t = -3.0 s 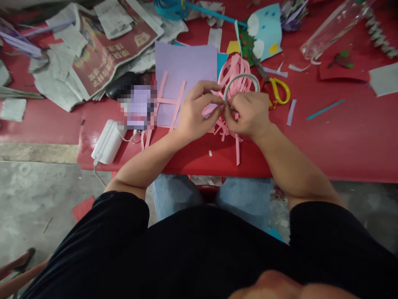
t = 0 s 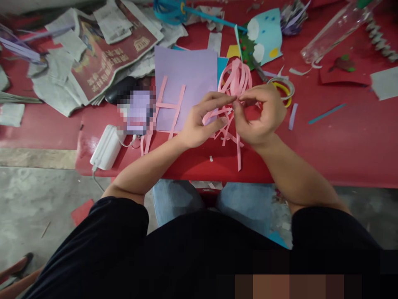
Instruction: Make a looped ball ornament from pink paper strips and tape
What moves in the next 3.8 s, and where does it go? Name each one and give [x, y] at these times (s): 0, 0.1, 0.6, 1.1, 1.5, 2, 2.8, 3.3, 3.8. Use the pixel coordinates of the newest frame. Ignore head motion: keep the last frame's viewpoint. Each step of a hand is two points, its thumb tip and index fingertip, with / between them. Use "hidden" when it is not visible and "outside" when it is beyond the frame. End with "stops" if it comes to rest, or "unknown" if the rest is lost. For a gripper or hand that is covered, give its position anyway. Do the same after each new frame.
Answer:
left hand: [230, 121]/[237, 100] [230, 124]/[238, 98] [227, 127]/[238, 97] [233, 124]/[240, 98] [231, 122]/[240, 98] [231, 123]/[240, 98] [217, 102]/[226, 95] [221, 113]/[228, 93] [219, 112]/[222, 91]
right hand: [235, 108]/[239, 98] [237, 107]/[242, 99] [235, 106]/[245, 94] [231, 106]/[237, 91] [237, 103]/[241, 93] [236, 104]/[236, 97] [235, 106]/[231, 102] [257, 95]/[254, 98] [227, 116]/[234, 120]

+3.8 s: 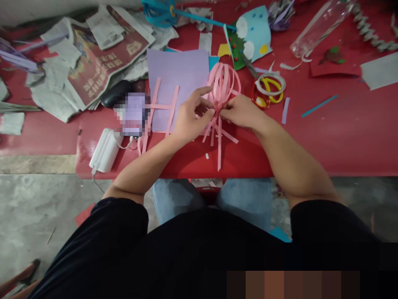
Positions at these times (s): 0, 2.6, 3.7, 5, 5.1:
pink paper strip ornament: [223, 93] [207, 81] [194, 82] [203, 80] [204, 80]
left hand: [211, 110]/[212, 89] [205, 102]/[180, 59] [154, 81]/[120, 42] [199, 105]/[192, 74] [200, 106]/[194, 75]
right hand: [220, 114]/[227, 118] [210, 113]/[217, 116] [209, 118]/[214, 118] [206, 118]/[214, 118] [205, 117]/[213, 117]

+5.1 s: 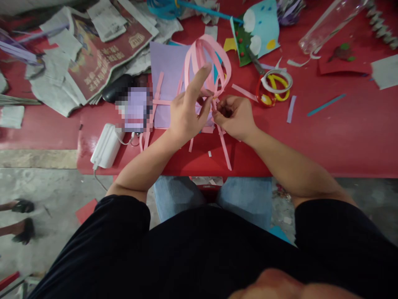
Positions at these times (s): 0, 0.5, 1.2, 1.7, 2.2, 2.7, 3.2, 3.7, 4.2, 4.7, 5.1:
pink paper strip ornament: [210, 75] [211, 74] [209, 72] [208, 72] [209, 75] [209, 76] [207, 89] [210, 94] stops
left hand: [205, 102]/[200, 68] [208, 103]/[204, 68] [206, 105]/[212, 75] [210, 103]/[213, 70] [211, 101]/[205, 63] [212, 101]/[211, 71] [192, 85]/[185, 50] [212, 105]/[220, 85] [217, 116]/[227, 92] stops
right hand: [210, 114]/[218, 114] [209, 114]/[219, 114] [210, 115]/[219, 115] [208, 116]/[218, 116] [211, 115]/[219, 117] [211, 116]/[218, 115] [223, 112]/[227, 111] [228, 88]/[229, 89] [223, 88]/[227, 97] [225, 92]/[228, 99] [225, 90]/[226, 94]

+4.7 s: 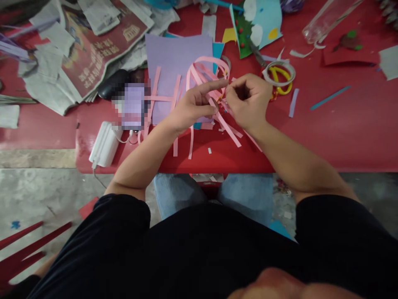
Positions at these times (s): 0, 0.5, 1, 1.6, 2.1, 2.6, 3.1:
left hand: [218, 110]/[228, 87] [218, 111]/[227, 87] [213, 104]/[218, 72] [208, 103]/[214, 75] [206, 105]/[214, 79] [204, 106]/[214, 82] [207, 107]/[217, 83]
right hand: [224, 86]/[227, 94] [224, 84]/[225, 88] [215, 104]/[223, 104] [211, 109]/[218, 107] [213, 111]/[216, 109] [217, 109]/[217, 110] [214, 107]/[223, 107]

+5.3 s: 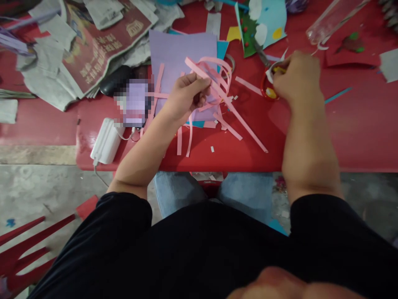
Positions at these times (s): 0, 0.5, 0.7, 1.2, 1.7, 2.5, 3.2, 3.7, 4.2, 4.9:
white tape roll: hidden [280, 68] [285, 56] [289, 53] stops
pink paper strip ornament: [213, 87] [213, 87] [212, 88] [212, 88] [213, 85] [205, 83] stops
scissors with red and yellow handles: [267, 66] [267, 66] [267, 66] [267, 70] [267, 57] [209, 112] [219, 108] [226, 105] [227, 104] [229, 103]
left hand: [208, 80]/[203, 91] [207, 73]/[205, 83] [207, 73]/[205, 84] [209, 73]/[205, 84] [189, 59]/[192, 67] [189, 53]/[192, 66] [208, 73]/[208, 87] [212, 76]/[213, 91] [204, 70]/[213, 92] [206, 74]/[210, 85]

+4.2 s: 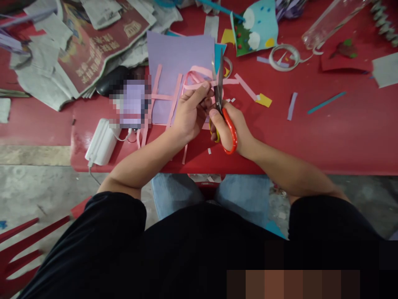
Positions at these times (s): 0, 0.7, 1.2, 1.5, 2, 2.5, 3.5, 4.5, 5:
pink paper strip ornament: [201, 85] [201, 86] [206, 90] [206, 86] [205, 77] [207, 72] [209, 73] [214, 69] [212, 68]
scissors with red and yellow handles: [221, 109] [223, 106] [255, 78] [260, 84] stops
left hand: [201, 73]/[209, 94] [203, 77]/[207, 87] [205, 84]/[206, 94] unknown
right hand: [208, 110]/[211, 116] [210, 107]/[213, 115] [253, 88]/[264, 75] [231, 101]/[240, 98] [209, 111]/[224, 115] [209, 108]/[224, 114] [209, 108]/[224, 116] [204, 114]/[222, 118] [204, 114]/[224, 119]

